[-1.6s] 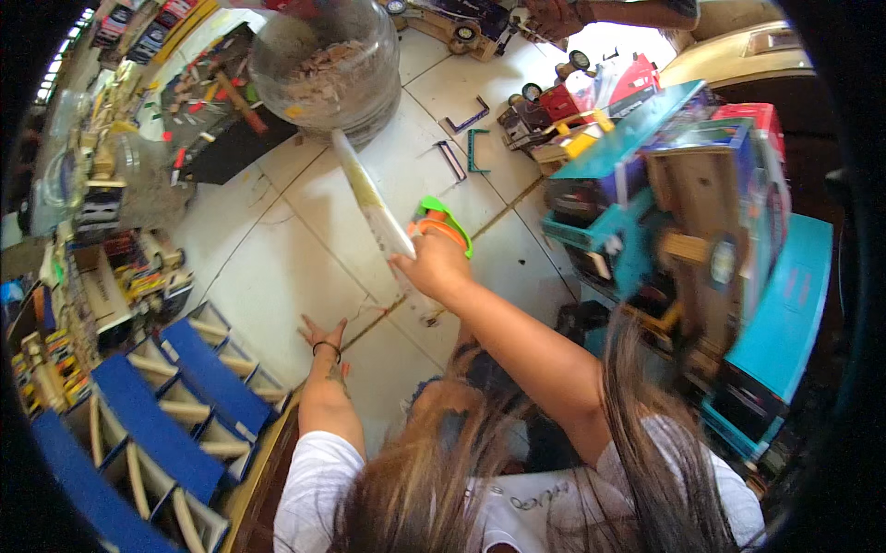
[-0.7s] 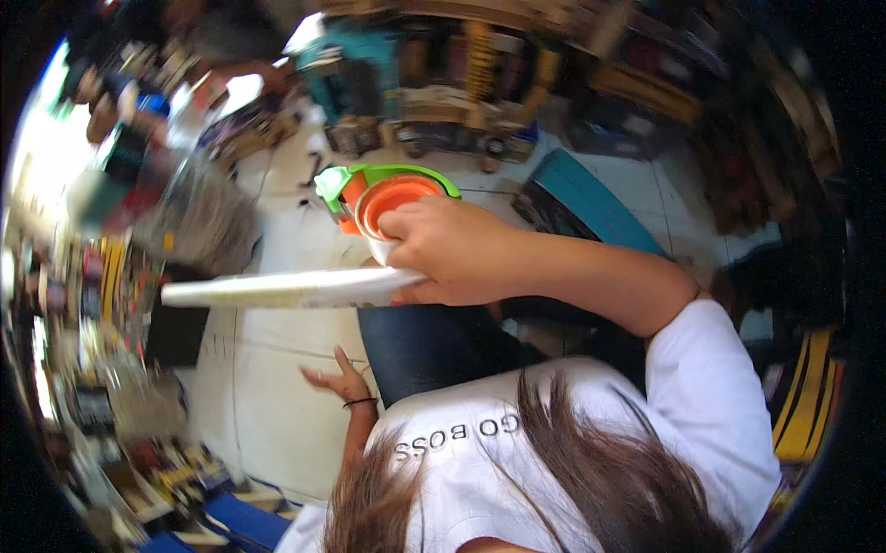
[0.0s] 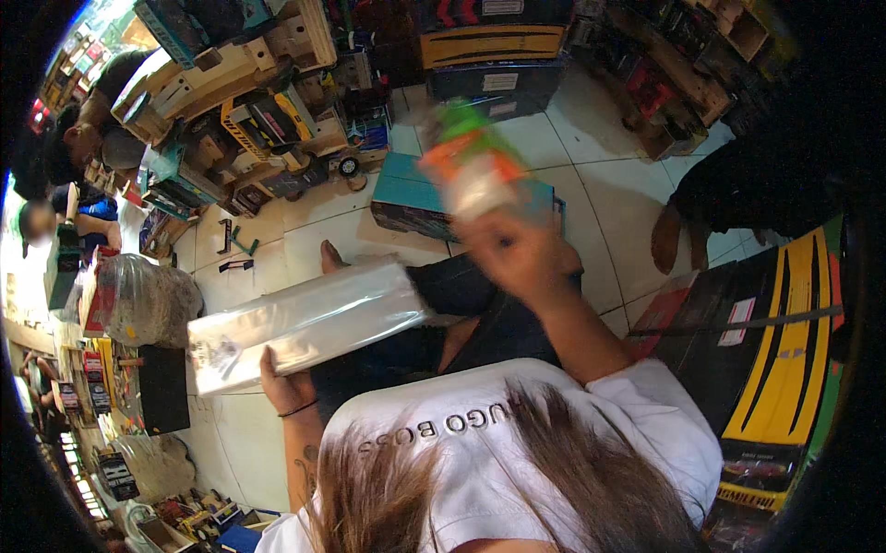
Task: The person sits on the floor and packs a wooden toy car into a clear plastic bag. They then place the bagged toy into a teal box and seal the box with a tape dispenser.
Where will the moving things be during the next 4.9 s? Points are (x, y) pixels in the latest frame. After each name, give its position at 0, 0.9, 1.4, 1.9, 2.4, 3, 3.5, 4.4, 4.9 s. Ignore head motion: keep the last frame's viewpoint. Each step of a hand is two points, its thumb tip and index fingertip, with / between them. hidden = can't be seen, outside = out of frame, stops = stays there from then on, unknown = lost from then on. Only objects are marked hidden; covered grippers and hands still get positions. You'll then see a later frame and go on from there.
green and orange tape dispenser: (471, 159) hidden hidden (536, 310) (536, 310) (536, 310) (536, 310) (536, 310) hidden
stack of clear plastic bags: (307, 325) (129, 389) (184, 380) (241, 343) (244, 340) (237, 367) (303, 345) (322, 400) (363, 315)
clear printed outer wrapper: (298, 328) (243, 287) (265, 302) (324, 273) (323, 269) (314, 284) (280, 336) (331, 388) (396, 316)
left hand: (261, 347)/(274, 329) (241, 327)/(264, 291) (293, 322)/(306, 300) (326, 280)/(338, 260) (321, 293)/(318, 268) (320, 323)/(306, 258) (279, 364)/(246, 347) (352, 358)/(309, 354) (380, 330)/(379, 305)
right hand: (465, 239)/(472, 232) (340, 323)/(316, 215) (257, 262)/(211, 236) (330, 216)/(266, 214) (350, 235)/(358, 223) (321, 261)/(295, 227) (306, 290)/(329, 277) (370, 328)/(357, 316) (404, 231)/(367, 183)

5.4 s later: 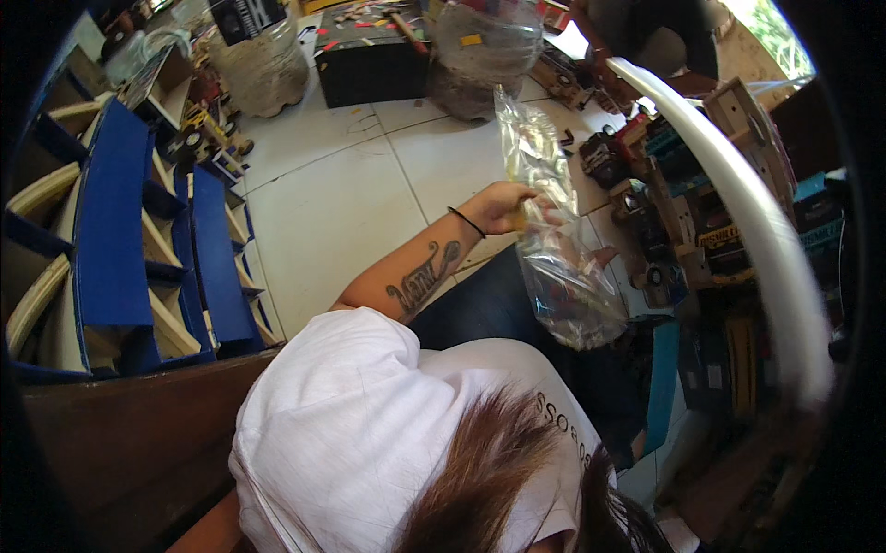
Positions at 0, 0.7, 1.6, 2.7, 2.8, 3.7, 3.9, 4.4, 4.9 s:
stack of clear plastic bags: (748, 207) (353, 231) hidden (351, 202) stops
clear printed outer wrapper: (551, 228) hidden hidden hidden hidden hidden hidden (282, 193) (282, 193)
teal wooden toy bus: (648, 387) (648, 387) (671, 395) (737, 427) (721, 424) (644, 404) (638, 408) (652, 400) (652, 400)
single clear plastic bag: hidden hidden hidden hidden hidden hidden hidden (310, 199) (261, 217)
left hand: (531, 175)/(546, 191) (331, 209)/(335, 214) (670, 385)/(694, 378) (671, 429)/(724, 360) (656, 426)/(706, 363) (587, 403)/(640, 362) (529, 267)/(537, 229) (325, 237)/(314, 242) (285, 138)/(276, 152)
right hand: (806, 346)/(819, 328) (494, 321)/(486, 291) (636, 407)/(633, 400) (684, 460)/(691, 437) (680, 455)/(686, 433) (590, 422)/(600, 418) (612, 447)/(617, 447) (672, 459)/(691, 460) (684, 514)/(694, 512)

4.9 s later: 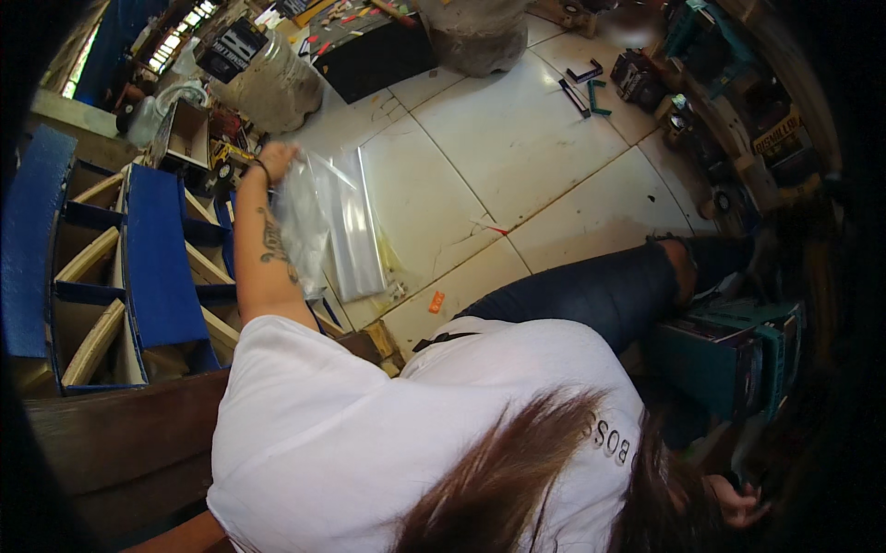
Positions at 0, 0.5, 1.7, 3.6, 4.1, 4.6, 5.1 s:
single clear plastic bag: (305, 221) (636, 177) (812, 376) (817, 347) (808, 331) (780, 379) (786, 382)
left hand: (305, 145)/(303, 159) (561, 146)/(576, 147) unknown
right hand: (754, 497)/(765, 494) (667, 229)/(644, 190) unknown

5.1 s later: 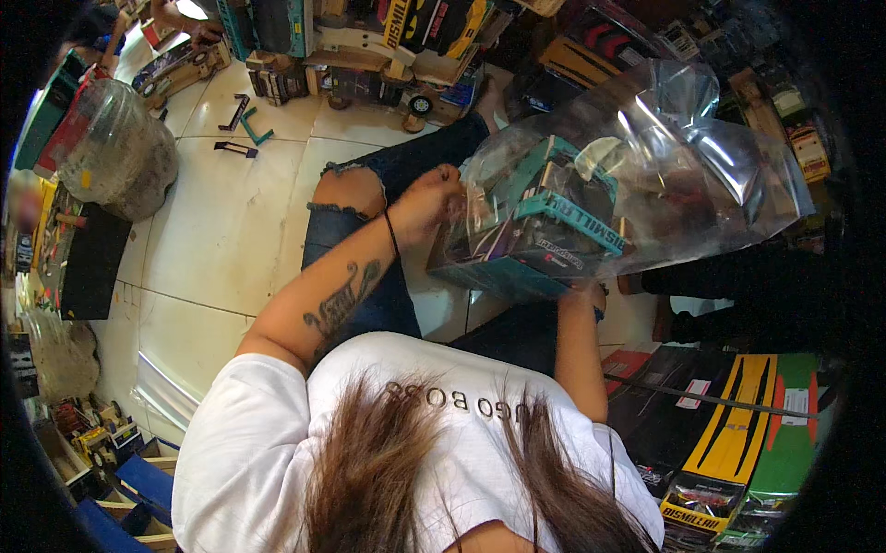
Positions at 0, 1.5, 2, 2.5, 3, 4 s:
teal wooden toy bus: (540, 221) (540, 221) (540, 221) (547, 241) (556, 222) (545, 291)
single clear plastic bag: (623, 180) (582, 229) (597, 233) (572, 257) (551, 221) (523, 261)
left hand: (461, 183)/(471, 184) (454, 194)/(450, 199) (483, 174)/(481, 185) (471, 191)/(470, 179) (481, 292)/(466, 219) (431, 182)/(446, 76)
right hand: (583, 231)/(568, 234) (593, 263)/(579, 266) (612, 284)/(599, 289) (604, 304)/(592, 310) (549, 242)/(533, 244) (478, 341)/(497, 319)

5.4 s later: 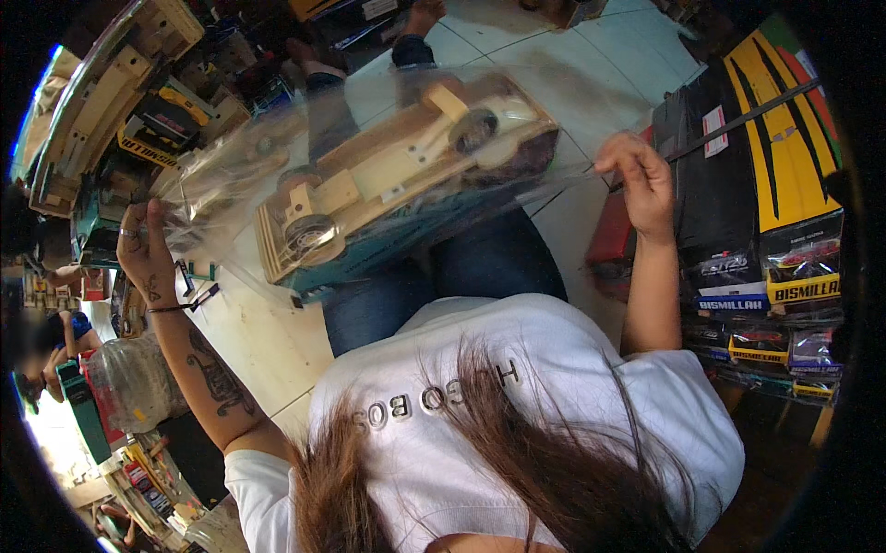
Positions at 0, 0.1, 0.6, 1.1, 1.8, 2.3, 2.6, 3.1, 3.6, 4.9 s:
teal wooden toy bus: (408, 187) (404, 183) (400, 186) (373, 219) (356, 227) (353, 229) (355, 227) (367, 212) (384, 212) (449, 203)
single clear plastic bag: (388, 180) (383, 183) (364, 184) (353, 212) (328, 206) (359, 195) (355, 202) (357, 200) (378, 186) (428, 213)
left hand: (154, 206)/(158, 207) (158, 208)/(162, 208) (165, 218)/(167, 225) (145, 242)/(146, 251) (135, 259)/(136, 256) (166, 199)/(151, 167) (304, 141)/(296, 135) (270, 170)/(259, 166) (212, 241)/(189, 196) (338, 154)/(354, 143)
right hand: (621, 156)/(606, 164) (606, 153)/(597, 167) (528, 69)/(502, 82) (592, 103)/(538, 131) (567, 20)/(552, 32) (516, 89)/(487, 71) (484, 204)/(423, 108) (483, 160)/(452, 102) (568, 66)/(550, 86) (259, 202)/(264, 160)

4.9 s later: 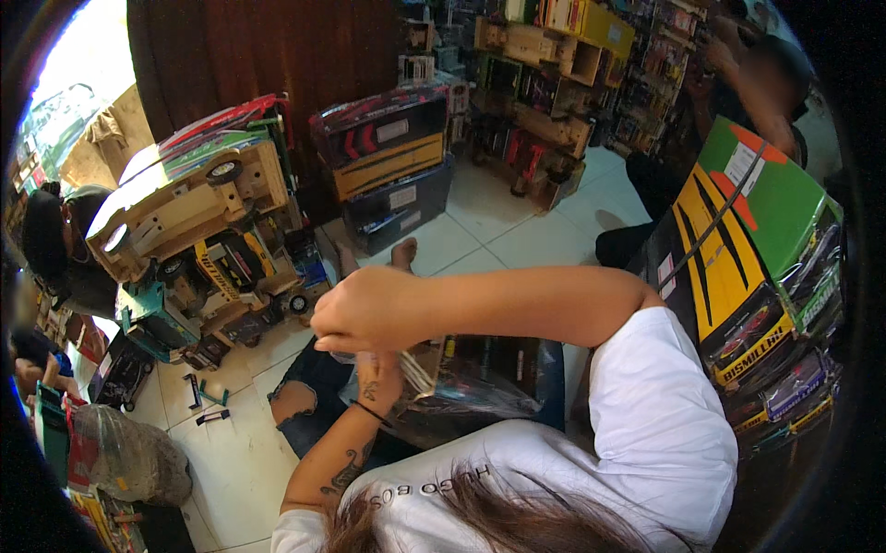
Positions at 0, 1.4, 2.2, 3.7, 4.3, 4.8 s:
teal wooden toy bus: (464, 373) (354, 347) (346, 364) (393, 334) (380, 326) (390, 334)
single clear plastic bag: (450, 380) (337, 350) (329, 361) (375, 351) (351, 359) (346, 369)
left hand: (383, 332)/(391, 324) (247, 332)/(272, 319) (231, 359)/(247, 349) (321, 390)/(315, 344) (442, 357)/(391, 304) (442, 353)/(398, 320)
right hand: (337, 356)/(339, 327) (315, 314)/(287, 270) (355, 264)/(348, 241) (394, 275)/(363, 267) (382, 262)/(359, 252) (393, 286)/(375, 284)

